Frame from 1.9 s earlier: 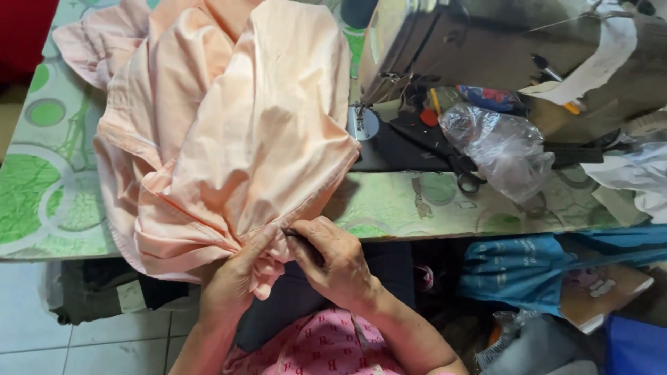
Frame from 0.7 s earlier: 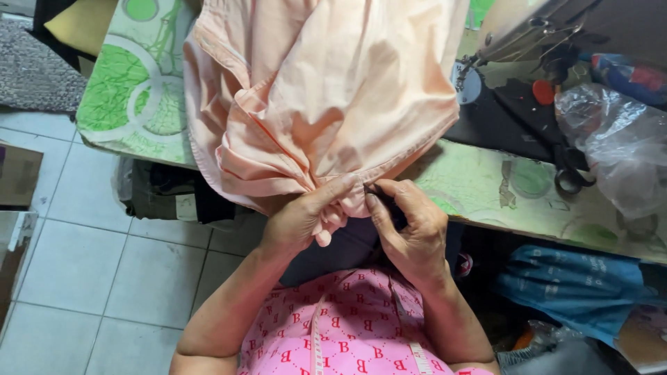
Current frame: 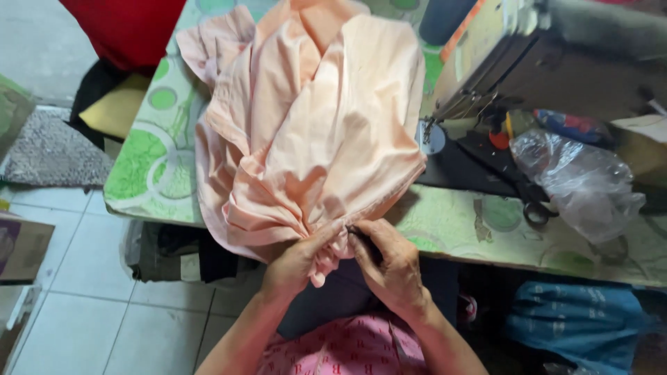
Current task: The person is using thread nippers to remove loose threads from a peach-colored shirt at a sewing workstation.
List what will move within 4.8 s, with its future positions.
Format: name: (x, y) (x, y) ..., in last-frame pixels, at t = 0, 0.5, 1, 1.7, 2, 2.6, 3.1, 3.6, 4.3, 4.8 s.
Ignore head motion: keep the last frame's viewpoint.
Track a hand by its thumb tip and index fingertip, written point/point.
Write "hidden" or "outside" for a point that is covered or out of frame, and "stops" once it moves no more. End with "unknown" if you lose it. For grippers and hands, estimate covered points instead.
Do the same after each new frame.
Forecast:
peach-colored shirt: (313, 130) (311, 134) (315, 158) (315, 166) (315, 168) stops
black thread nippers: (366, 242) (392, 219) (387, 238) (383, 241) (378, 240) (379, 240) (377, 239) (376, 242) stops
left hand: (339, 222)/(339, 236) (343, 221)/(345, 252) (354, 219)/(351, 256) (353, 224)/(349, 258) (354, 225)/(349, 258) (359, 222)/(353, 254) (359, 223)/(351, 254) (358, 225)/(348, 254) (358, 226)/(347, 253) (363, 225)/(352, 254)
right hand: (353, 236)/(353, 227) (381, 219)/(382, 218) (369, 230)/(367, 224) (368, 232)/(367, 225) (365, 231)/(362, 224) (364, 232)/(363, 225) (362, 232)/(363, 226) (364, 233)/(361, 231) stops

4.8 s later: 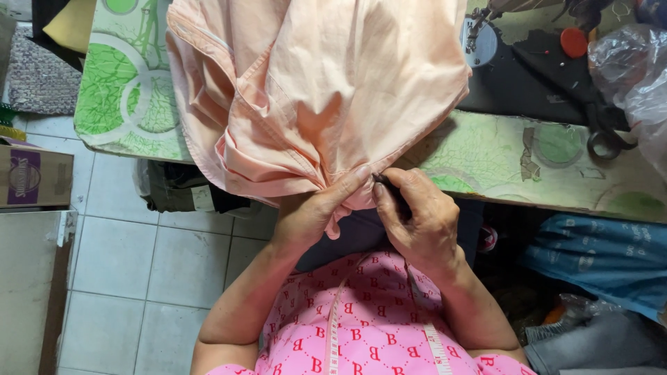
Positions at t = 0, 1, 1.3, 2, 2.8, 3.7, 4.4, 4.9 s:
peach-colored shirt: (313, 99) (311, 101) (311, 102) (314, 91) (307, 98) (287, 135) (291, 134) (295, 135)
black thread nippers: (395, 195) (409, 190) (414, 189) (487, 164) (431, 228) (351, 207) (361, 202) (358, 284)
left hand: (378, 168)/(364, 199) (381, 166)/(367, 200) (384, 166)/(369, 200) (377, 195)/(389, 168) (317, 199)/(317, 189) (307, 244)/(314, 225) (283, 234)/(323, 227) (315, 250)/(321, 228)
right hand: (377, 184)/(376, 177) (440, 153)/(443, 150) (377, 193)/(397, 169) (423, 137)/(434, 129) (409, 239)/(406, 220) (335, 212)/(337, 203) (317, 202)/(311, 194) (334, 183)/(327, 181)

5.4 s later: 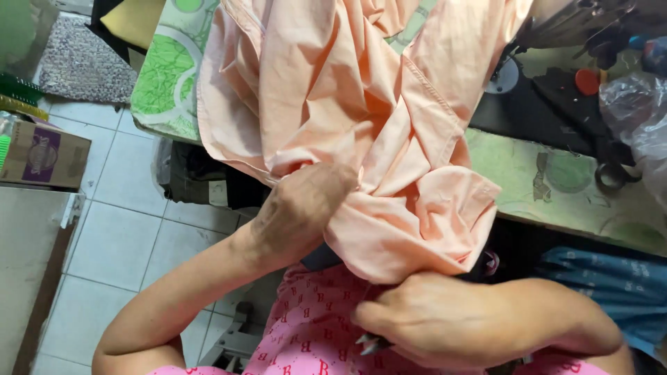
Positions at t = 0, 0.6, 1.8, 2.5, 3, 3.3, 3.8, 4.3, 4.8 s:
peach-colored shirt: (349, 120) (337, 86) (352, 85) (348, 90) (349, 90) (353, 86) (354, 80) (374, 95) (372, 66)
black thread nippers: (373, 343) (418, 67) (425, 181) (424, 181) (448, 186) (439, 171) (412, 168) (349, 198) (438, 213)
left hand: (347, 186)/(353, 181) (358, 162)/(367, 157) (403, 147)/(386, 166) (409, 152)/(388, 163) (413, 160)/(393, 156) (406, 164)/(388, 152) (387, 167)/(376, 142) (385, 191)/(396, 141) (376, 169)/(365, 135)
right hand: (387, 299)/(394, 307) (391, 65)/(387, 43) (408, 174)/(409, 165) (406, 173)/(408, 164) (415, 171)/(431, 157) (413, 155)/(421, 155) (416, 141)/(416, 141) (348, 188)/(325, 170) (434, 224)/(430, 209)

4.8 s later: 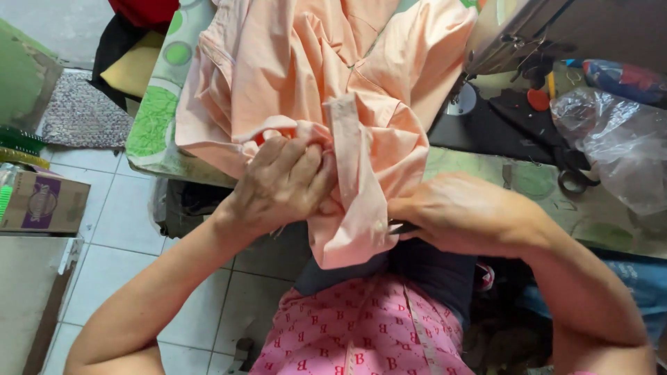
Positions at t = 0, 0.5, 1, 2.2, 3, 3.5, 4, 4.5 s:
peach-colored shirt: (328, 104) (328, 125) (323, 138) (322, 160) (323, 160) (323, 155) (313, 157) (298, 123)
black thread nippers: (403, 227) (404, 212) (379, 220) (355, 225) (363, 214) (362, 182) (361, 146) (360, 106)
left hand: (338, 192)/(330, 163) (344, 236)/(339, 211) (347, 234)/(346, 214) (327, 261)/(331, 239) (330, 259)/(330, 244) (329, 256)/(326, 240) (284, 218)/(300, 189) (314, 196)/(305, 210)
right hand: (400, 237)/(396, 224) (400, 222)/(379, 193) (366, 217)/(347, 190) (348, 227)/(353, 228) (333, 224)/(336, 215) (342, 202)/(340, 205) (435, 173)/(434, 170) (331, 124)/(333, 79)

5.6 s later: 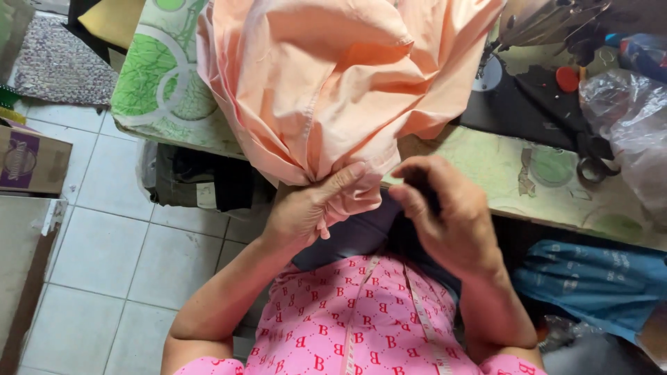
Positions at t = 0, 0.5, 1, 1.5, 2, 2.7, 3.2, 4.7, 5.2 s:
peach-colored shirt: (333, 89) (331, 92) (335, 92) (335, 90) (344, 85) (354, 86) (337, 115) (323, 126) (332, 122)
black thread nippers: (422, 190) (400, 198) (406, 195) hidden hidden (354, 190) (459, 207) (403, 172) (376, 192)
left hand: (359, 169)/(358, 175) (365, 174)/(369, 172) (367, 175)/(369, 181) (360, 175)/(355, 190) (362, 172)/(348, 188) (367, 202)/(363, 216) (352, 221)/(357, 194) (339, 226)/(342, 211) (340, 219)/(343, 206)
right hand: (400, 184)/(400, 173) (378, 188)/(378, 180) (391, 183)/(390, 182) (394, 171)/(404, 170) (376, 177)/(381, 171) (359, 159)/(325, 159) (417, 224)/(411, 184) (370, 181)/(372, 165) (370, 162)/(363, 164)

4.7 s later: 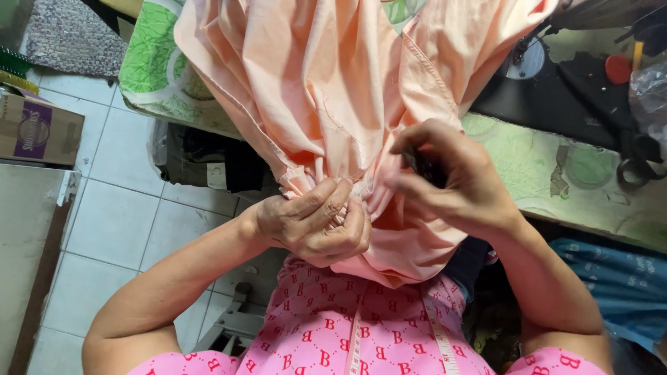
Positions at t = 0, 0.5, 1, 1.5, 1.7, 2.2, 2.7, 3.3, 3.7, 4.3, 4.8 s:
peach-colored shirt: (344, 115) (353, 111) (355, 113) (345, 84) (330, 76) (336, 65) (349, 67) stops
black thread nippers: (428, 169) (396, 189) (402, 134) (409, 72) (411, 44) (434, 105) (428, 174) (428, 172) (431, 173) (465, 155) (437, 167)
left hand: (356, 226)/(359, 209) (358, 220)/(361, 204) (344, 218)/(342, 197) (338, 179)/(335, 159) (343, 166)/(347, 154) (366, 144)/(375, 169) (383, 134)/(392, 156) (402, 136)/(390, 167) (394, 137)/(381, 169) (398, 139)/(382, 155) (395, 144)/(375, 145)
right hand: (391, 176)/(394, 159) (392, 156)/(384, 158) (464, 116)/(461, 125) (421, 184)/(417, 142) (411, 23)/(410, 14) (424, 109)/(415, 95) (408, 165)/(408, 153) (408, 159)/(409, 152) (410, 161)/(411, 154) (441, 155)/(444, 148) (407, 152)/(413, 148)

